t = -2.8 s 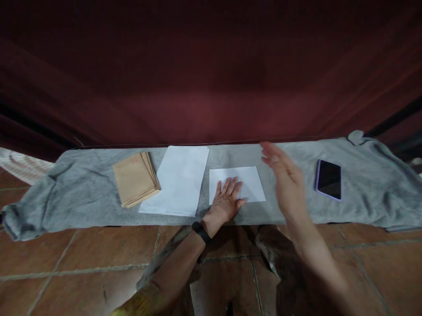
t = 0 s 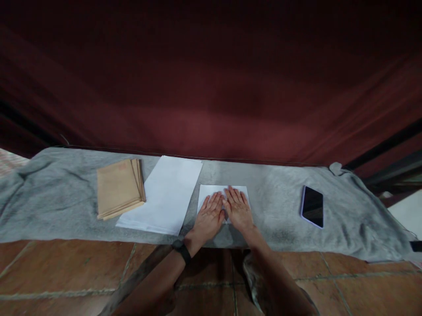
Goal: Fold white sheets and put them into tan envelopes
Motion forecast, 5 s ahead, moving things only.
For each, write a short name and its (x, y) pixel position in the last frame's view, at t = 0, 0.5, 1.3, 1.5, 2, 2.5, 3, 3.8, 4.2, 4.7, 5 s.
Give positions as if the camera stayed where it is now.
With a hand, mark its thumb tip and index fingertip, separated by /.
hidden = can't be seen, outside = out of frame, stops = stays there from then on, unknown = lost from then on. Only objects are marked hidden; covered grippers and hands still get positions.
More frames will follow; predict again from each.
left hand: (223, 212)/(224, 198) (215, 201)/(209, 187) (222, 218)/(226, 201) (220, 217)/(224, 201) (214, 210)/(211, 194) (214, 210)/(211, 194) (234, 234)/(233, 215) (221, 220)/(224, 204) (218, 211)/(215, 194) (215, 208)/(209, 191) (214, 206)/(209, 190)
right hand: (226, 202)/(226, 191) (231, 201)/(236, 189) (225, 212)/(225, 197) (226, 214)/(228, 199) (235, 212)/(241, 196) (244, 210)/(250, 196) (225, 209)/(223, 198) (225, 202)/(224, 190) (227, 203)/(229, 190) (236, 203)/(241, 190) (240, 204)/(246, 191)

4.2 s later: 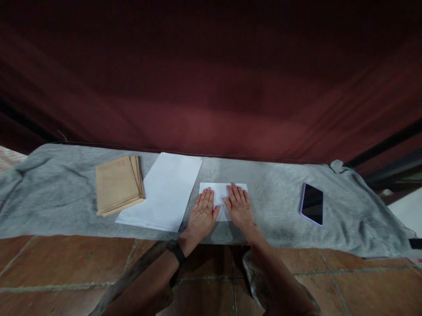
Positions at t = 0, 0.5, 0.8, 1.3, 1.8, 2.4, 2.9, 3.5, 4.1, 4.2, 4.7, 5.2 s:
left hand: (217, 208)/(214, 191) (214, 205)/(208, 188) (214, 203)/(209, 187) (220, 221)/(225, 205) (222, 220)/(226, 206) (206, 201)/(206, 189) (200, 204)/(206, 192) (228, 203)/(222, 190) (218, 198)/(208, 184) (216, 198)/(207, 185) (225, 210)/(228, 194) (227, 210)/(229, 195)
right hand: (226, 200)/(229, 187) (235, 200)/(240, 188) (239, 201)/(245, 189) (232, 205)/(237, 191) (231, 202)/(233, 190) (224, 202)/(227, 190) (224, 202)/(225, 190) (226, 203)/(224, 191) (235, 200)/(241, 188) (236, 201)/(243, 188) (226, 204)/(226, 191) (228, 203)/(226, 193)

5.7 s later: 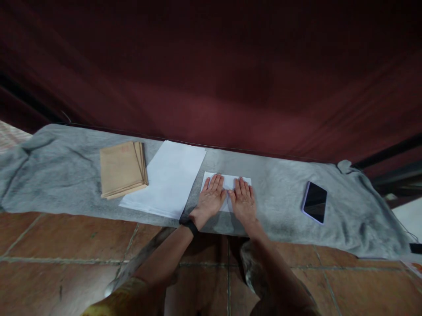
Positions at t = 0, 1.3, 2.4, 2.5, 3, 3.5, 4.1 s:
left hand: (224, 191)/(223, 179) (224, 194)/(221, 180) (227, 200)/(225, 185) (227, 199)/(225, 185) (219, 194)/(221, 181) (216, 190)/(212, 177) (207, 186)/(205, 175)
right hand: (232, 192)/(237, 181) (236, 194)/(242, 181) (241, 194)/(247, 182) (238, 193)/(243, 181) (226, 196)/(228, 184) (233, 194)/(238, 182) (227, 199)/(232, 185)

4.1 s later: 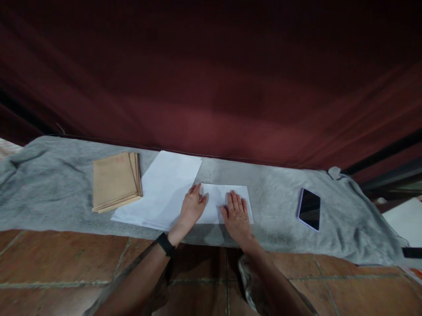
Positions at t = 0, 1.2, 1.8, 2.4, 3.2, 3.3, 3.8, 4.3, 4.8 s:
left hand: (203, 196)/(202, 185) (204, 200)/(204, 178) (223, 213)/(227, 196) (221, 220)/(225, 206) (217, 203)/(220, 190) (217, 201)/(219, 189) (213, 196)/(206, 184) (215, 201)/(210, 186) (223, 216)/(225, 199)
right hand: (223, 208)/(228, 195) (245, 203)/(247, 194) (224, 203)/(224, 190) (233, 201)/(240, 189) (220, 200)/(221, 190) (221, 199)/(222, 188) (232, 196)/(239, 186) (238, 199)/(245, 187) (225, 210)/(227, 195)

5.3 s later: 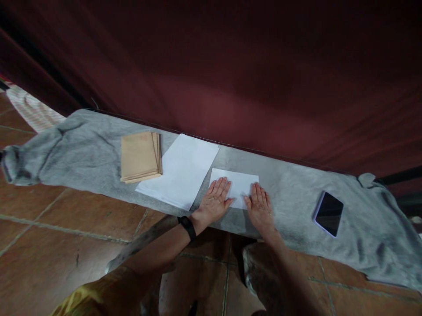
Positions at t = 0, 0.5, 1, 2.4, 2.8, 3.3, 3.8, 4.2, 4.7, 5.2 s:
left hand: (232, 200)/(230, 183) (232, 199)/(230, 183) (229, 190)/(233, 177) (226, 185)/(222, 172) (232, 199)/(236, 184) (234, 195)/(232, 179) (232, 194)/(230, 179) (229, 188)/(227, 176) (231, 185)/(232, 174) (228, 183)/(222, 170)
right hand: (247, 199)/(254, 186) (251, 197)/(260, 184) (231, 188)/(234, 178) (255, 190)/(264, 180) (234, 196)/(237, 183) (242, 194)/(248, 181) (253, 194)/(259, 183) (254, 191)/(260, 180) (236, 184)/(240, 175) (245, 186)/(253, 176)

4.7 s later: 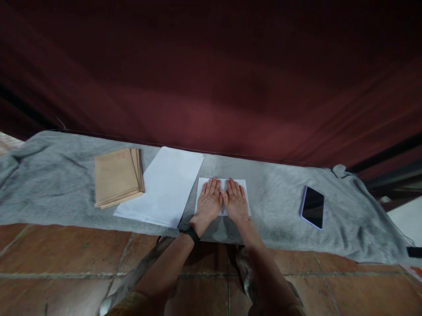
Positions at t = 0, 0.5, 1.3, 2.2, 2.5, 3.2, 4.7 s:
left hand: (219, 194)/(219, 182) (215, 192)/(209, 179) (222, 200)/(221, 184) (216, 199)/(213, 185) (212, 198)/(208, 184) (204, 192)/(200, 179) (208, 192)/(201, 172)
right hand: (224, 192)/(227, 182) (233, 193)/(240, 182) (233, 195)/(238, 183) (232, 198)/(238, 186) (238, 198)/(243, 186) (214, 216)/(221, 195) (247, 199)/(250, 193)

